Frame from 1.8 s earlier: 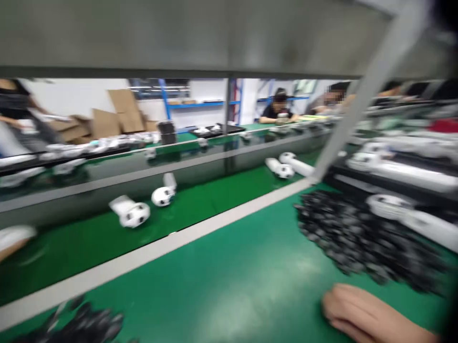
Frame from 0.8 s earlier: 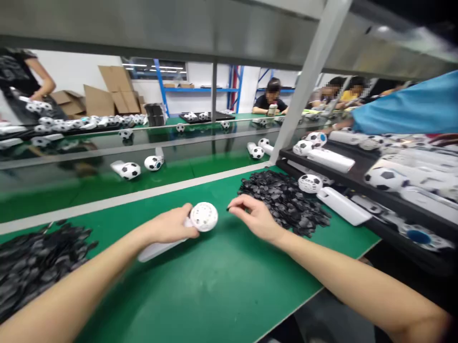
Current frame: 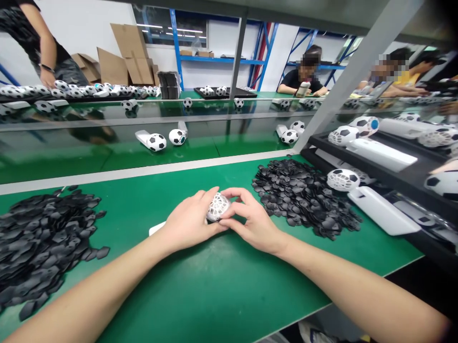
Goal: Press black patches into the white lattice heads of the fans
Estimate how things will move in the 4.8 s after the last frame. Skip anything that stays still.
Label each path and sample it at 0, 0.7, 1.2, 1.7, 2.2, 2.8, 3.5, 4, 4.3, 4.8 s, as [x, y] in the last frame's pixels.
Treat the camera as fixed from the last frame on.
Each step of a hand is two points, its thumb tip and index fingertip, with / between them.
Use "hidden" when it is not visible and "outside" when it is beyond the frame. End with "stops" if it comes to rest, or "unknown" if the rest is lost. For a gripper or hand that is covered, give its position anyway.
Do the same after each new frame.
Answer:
white soccer-ball handheld fan: [200, 213] [199, 215] [201, 203] [202, 204] [200, 203] [209, 204] [214, 201] stops
small black patch: [217, 220] [217, 219] [206, 215] [207, 217] [206, 218] hidden hidden hidden hidden hidden
small black patch: hidden hidden hidden [241, 203] [221, 219] [215, 228] [209, 226] [209, 225] hidden hidden
small black patch: hidden hidden hidden hidden hidden hidden [233, 211] [226, 222] [225, 222] [214, 219]
left hand: [228, 225]/[220, 191] [215, 221]/[214, 194] [199, 210]/[223, 196] [225, 231]/[225, 193] [229, 226]/[222, 196] [223, 236]/[227, 203] [221, 233]/[230, 205] [227, 230]/[229, 207] [224, 229]/[231, 209] [218, 225]/[222, 201]
right hand: [223, 220]/[225, 221] [241, 194]/[241, 191] [259, 185]/[255, 188] [245, 201]/[240, 203] [226, 217]/[224, 217] [252, 185]/[252, 184] [235, 212]/[233, 215] [229, 222]/[232, 223] [226, 220]/[233, 219] [253, 178]/[251, 178]

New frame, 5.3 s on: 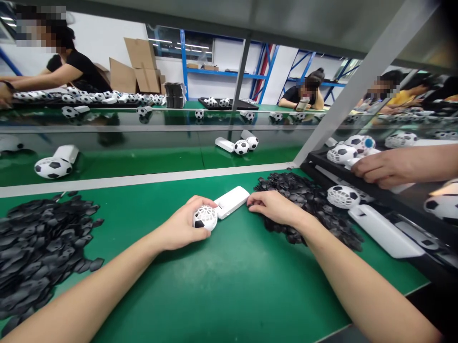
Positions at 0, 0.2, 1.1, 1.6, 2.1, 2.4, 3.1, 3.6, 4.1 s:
white soccer-ball handheld fan: [218, 210] [219, 210] [232, 212] [225, 215] [226, 217] [224, 217] [223, 217] [188, 155] [246, 148]
small black patch: hidden [258, 204] [239, 217] [225, 227] [219, 231] [217, 231] [217, 229] hidden hidden
left hand: [209, 232]/[217, 209] [210, 229]/[215, 208] [220, 237]/[222, 214] [214, 235]/[221, 214] [219, 236]/[222, 215] [217, 235]/[222, 214] [216, 234]/[221, 216] [196, 169]/[184, 152] [199, 186]/[196, 175]
right hand: [252, 207]/[250, 208] [258, 210]/[258, 206] [243, 213]/[242, 212] [228, 228]/[226, 231] [218, 229]/[224, 233] [217, 229]/[225, 229] [217, 229]/[223, 227] [242, 203]/[241, 202] [262, 196]/[256, 194]

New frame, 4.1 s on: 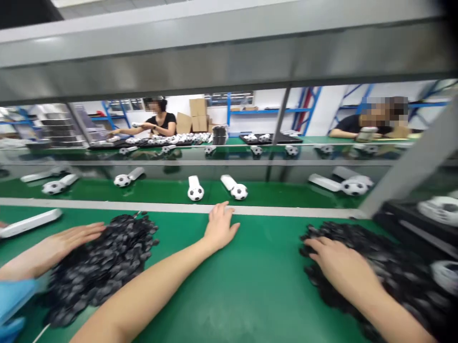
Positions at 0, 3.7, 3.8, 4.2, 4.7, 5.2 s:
white soccer-ball handheld fan: hidden hidden outside hidden outside [252, 272]

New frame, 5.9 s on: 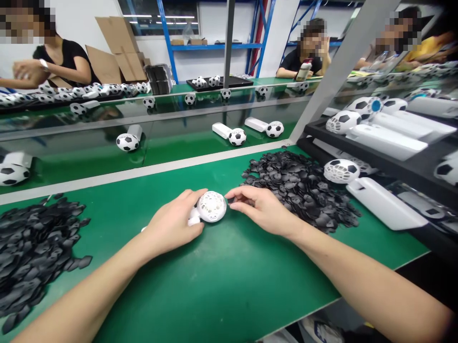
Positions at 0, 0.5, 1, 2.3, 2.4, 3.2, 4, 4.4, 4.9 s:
white soccer-ball handheld fan: [197, 213] [200, 216] [202, 215] [181, 208] [189, 207] [196, 206] [207, 199] [211, 202] [211, 202]
small black patch: [229, 201] [218, 219] [215, 219] [200, 221] [202, 220] [202, 223] hidden hidden hidden
small black patch: hidden hidden hidden [236, 187] [237, 196] [217, 222] [208, 224] [200, 230] hidden
small black patch: hidden hidden hidden hidden hidden hidden hidden [238, 196] [227, 212]
left hand: [199, 222]/[209, 192] [205, 224]/[209, 195] [221, 222]/[216, 196] [201, 218]/[214, 195] [215, 229]/[214, 196] [222, 224]/[216, 200] [217, 230]/[218, 201] [213, 231]/[219, 209] [217, 231]/[218, 205]
right hand: [232, 203]/[225, 201] [228, 219]/[219, 223] [219, 218]/[216, 196] [242, 191]/[237, 191] [238, 196]/[235, 198] [218, 222]/[216, 202] [243, 191]/[235, 187] [241, 200]/[233, 194] [231, 213]/[225, 212]

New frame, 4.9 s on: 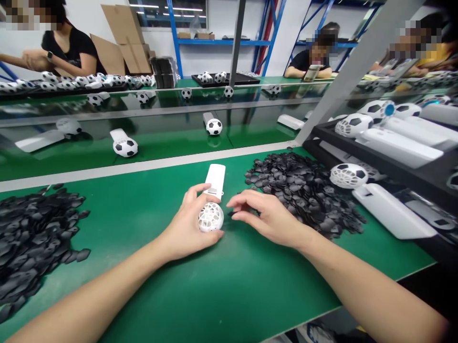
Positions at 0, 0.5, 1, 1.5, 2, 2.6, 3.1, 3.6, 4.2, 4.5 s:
white soccer-ball handheld fan: [213, 200] [214, 201] [210, 193] [215, 195] [223, 205] [223, 203] [147, 136] [168, 138] stops
white soccer-ball handheld fan: [52, 135] [52, 135] [52, 135] [52, 135] [52, 135] [52, 135] [52, 135] [116, 114] [184, 195] [201, 212]
small black patch: [231, 212] [219, 228] [206, 217] [199, 218] [200, 227] hidden hidden hidden hidden hidden
left hand: [219, 230]/[221, 204] [223, 236]/[226, 208] [214, 221]/[217, 197] [209, 220]/[216, 196] [209, 231]/[223, 204] [217, 228]/[222, 209] [150, 137]/[144, 133] [122, 134]/[106, 133] [169, 212]/[161, 203] [207, 219]/[207, 182]
right hand: [235, 213]/[228, 212] [221, 229]/[221, 226] [242, 187]/[243, 190] [245, 191]/[239, 192] [228, 218]/[222, 225] [218, 224]/[227, 211] [237, 194]/[235, 187] [256, 185]/[249, 187] [245, 190]/[239, 191] [238, 198]/[232, 197]

